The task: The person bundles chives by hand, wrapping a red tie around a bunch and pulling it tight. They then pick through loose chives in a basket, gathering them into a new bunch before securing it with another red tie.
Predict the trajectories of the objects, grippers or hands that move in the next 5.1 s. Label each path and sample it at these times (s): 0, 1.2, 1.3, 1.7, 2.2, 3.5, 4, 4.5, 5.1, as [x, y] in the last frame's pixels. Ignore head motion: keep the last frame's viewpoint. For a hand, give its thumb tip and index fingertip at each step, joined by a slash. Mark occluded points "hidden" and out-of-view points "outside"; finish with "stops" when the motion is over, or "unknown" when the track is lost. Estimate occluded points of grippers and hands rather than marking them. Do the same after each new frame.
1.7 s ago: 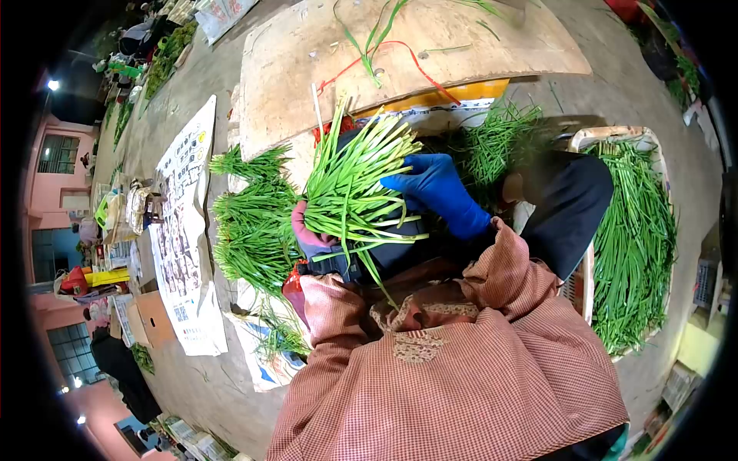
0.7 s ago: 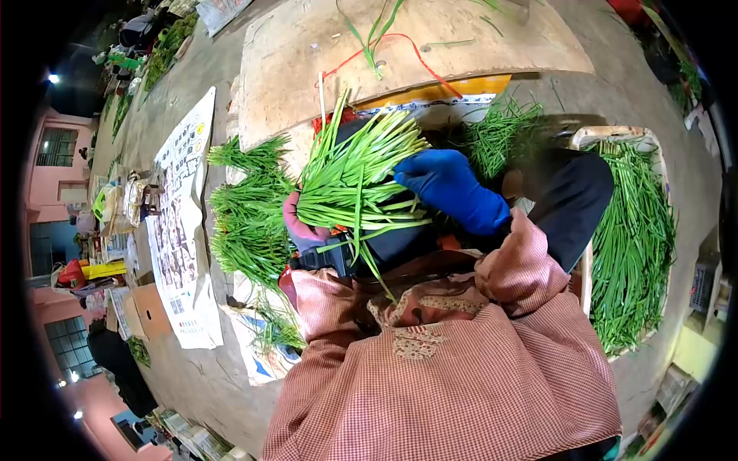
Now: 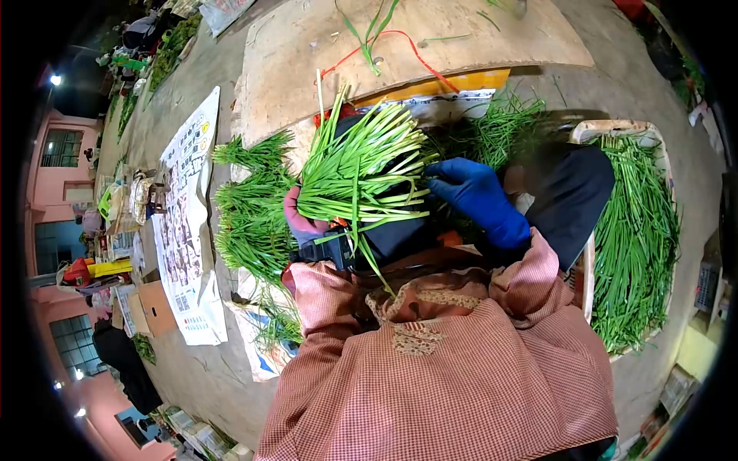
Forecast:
bunch of green chives: [346, 176] [339, 177] [340, 176] [339, 178] [341, 171] [343, 171] [341, 168] [329, 163] [327, 180]
left hand: [309, 195]/[298, 183] [286, 186]/[282, 176] [287, 186]/[282, 176] [291, 184]/[284, 174] [298, 182]/[292, 172] [309, 192]/[294, 177] [281, 182]/[280, 170] [289, 174]/[274, 161] [274, 182]/[269, 169]
right hand: [430, 180]/[431, 165] [415, 194]/[419, 181] [420, 193]/[424, 182] [456, 176]/[455, 172] [386, 207]/[382, 192] [490, 167]/[485, 159] [363, 266]/[380, 250] [418, 218]/[424, 229] [487, 189]/[492, 186]

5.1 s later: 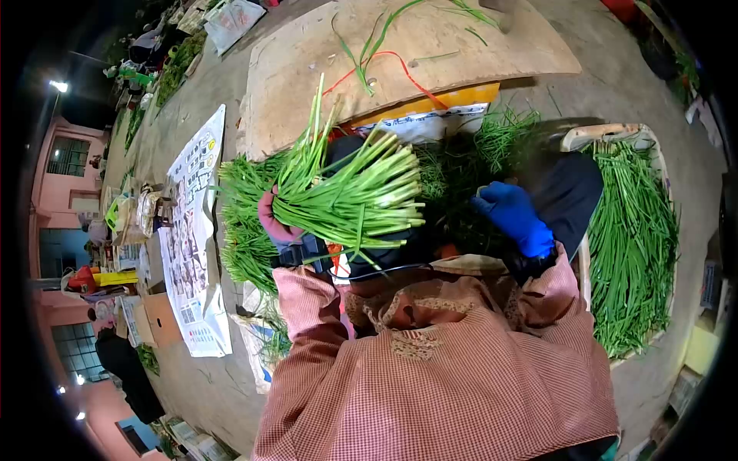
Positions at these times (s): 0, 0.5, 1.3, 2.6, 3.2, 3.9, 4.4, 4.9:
bunch of green chives: [325, 196] [323, 203] [321, 208] [308, 213] [301, 217] [271, 224] [272, 181] [398, 100]
left hand: [275, 198]/[271, 185] [275, 201]/[267, 186] [276, 194]/[269, 185] [276, 204]/[282, 199] [288, 211]/[280, 195] [288, 232]/[286, 180] [277, 170]/[301, 154] [380, 67]/[378, 8]
right hand: [476, 200]/[481, 197] [468, 197]/[468, 191] [433, 166]/[426, 167] [476, 164]/[472, 167] [428, 144]/[425, 146] [403, 132]/[393, 127] [341, 172]/[338, 148] [372, 136]/[376, 108]

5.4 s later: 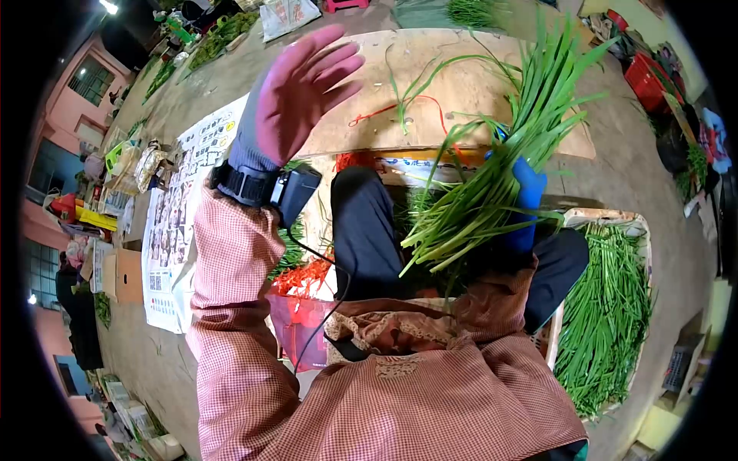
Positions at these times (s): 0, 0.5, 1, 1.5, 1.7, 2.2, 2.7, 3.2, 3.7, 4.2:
bunch of green chives: [507, 161] [485, 134] [444, 145] [443, 146] [447, 148] [460, 144] [461, 144] [453, 133] [453, 133] [459, 131]
left hand: [298, 43]/[343, 29] [414, 173]/[451, 173] [418, 183]/[442, 181] [416, 171]/[455, 179] [418, 169]/[458, 176] [432, 158]/[467, 162] [436, 157]/[469, 159] [430, 154]/[458, 159] [438, 168]/[458, 170] [459, 191]/[462, 186]
right hand: [517, 149]/[504, 140] [491, 121]/[477, 113] [472, 161]/[470, 157] [497, 217]/[498, 208] [490, 222]/[491, 214] [452, 252]/[445, 249] [440, 252]/[440, 250] [479, 261]/[480, 249] [468, 197]/[465, 202] [465, 195]/[468, 212]

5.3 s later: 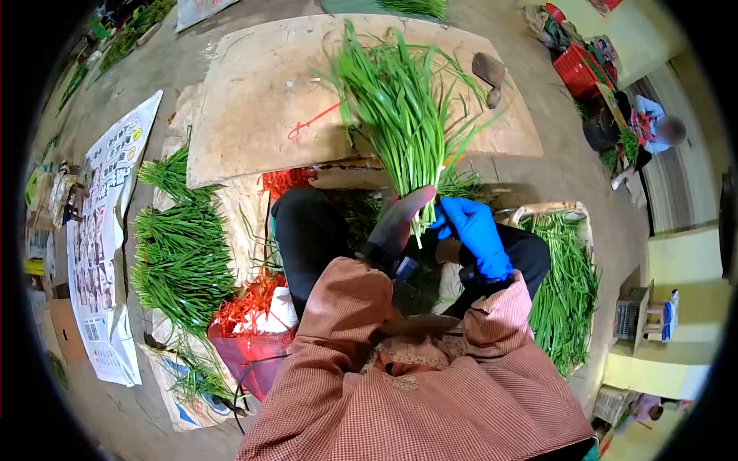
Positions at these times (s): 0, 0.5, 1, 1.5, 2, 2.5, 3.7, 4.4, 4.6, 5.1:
bunch of green chives: [404, 127] [398, 141] [397, 145] [402, 147] [405, 147] [403, 147] [403, 146] [404, 142] [404, 143] [396, 137]
left hand: [429, 190]/[432, 178] [400, 188]/[424, 178] [403, 188]/[433, 180] [402, 185]/[431, 174] [401, 184]/[433, 174] [401, 184]/[432, 174] [398, 181]/[434, 174] [406, 184]/[434, 174] stops
right hand: [442, 198]/[435, 212] [440, 202]/[437, 193] [431, 212]/[429, 222] [441, 238]/[438, 220] [466, 244]/[456, 227] [456, 242]/[456, 235] [463, 217]/[458, 224] [439, 207]/[432, 213] [442, 210]/[435, 211] [433, 210]/[438, 221]

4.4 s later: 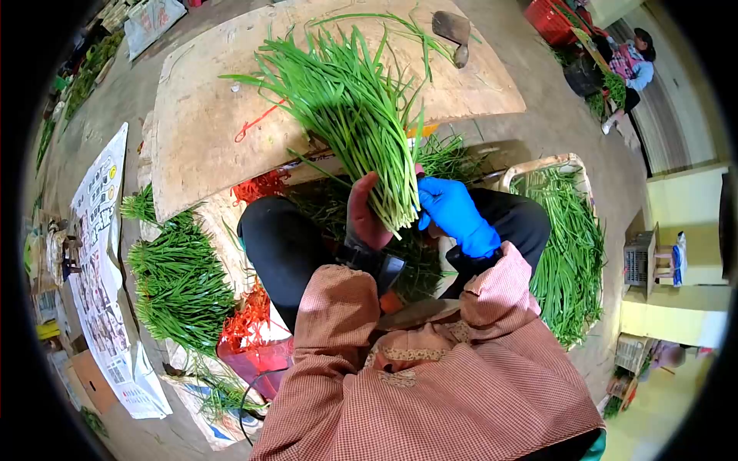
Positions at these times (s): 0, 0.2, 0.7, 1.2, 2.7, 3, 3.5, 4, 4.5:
bunch of green chives: [361, 124] [361, 126] [351, 121] [365, 121] [374, 136] [373, 137] [378, 134] [376, 130] [369, 127]
left hand: [370, 172]/[403, 154] [371, 173]/[403, 156] [373, 175]/[403, 156] [413, 191]/[418, 176] [398, 196]/[418, 184] [393, 193]/[416, 183] [408, 196]/[420, 186] [413, 194]/[420, 183] [405, 183]/[412, 175]
right hand: [415, 189]/[409, 195] [418, 191]/[412, 192] [408, 193]/[417, 204] [426, 172]/[427, 165] [430, 169]/[427, 170] [447, 162]/[439, 165] [429, 170]/[427, 179] [426, 214]/[425, 205] [470, 228]/[468, 228]

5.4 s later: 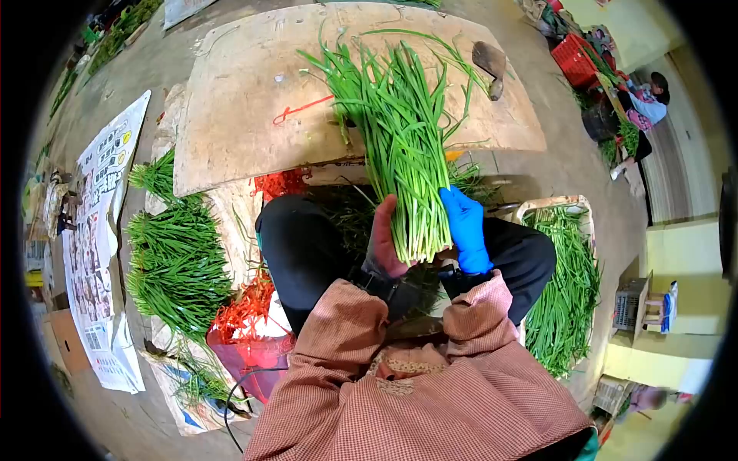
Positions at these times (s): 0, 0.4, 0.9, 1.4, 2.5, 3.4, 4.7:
left hand: [390, 201]/[427, 192] [421, 216]/[437, 207] [439, 238]/[441, 222] [435, 231]/[437, 216] [432, 234]/[436, 218] [411, 213]/[437, 208] [414, 214]/[434, 212]
right hand: [445, 188]/[439, 181] [432, 199]/[434, 200] [461, 123]/[468, 115] [416, 200]/[431, 166] [422, 213]/[436, 218] [435, 209]/[443, 212] [424, 226]/[427, 231]

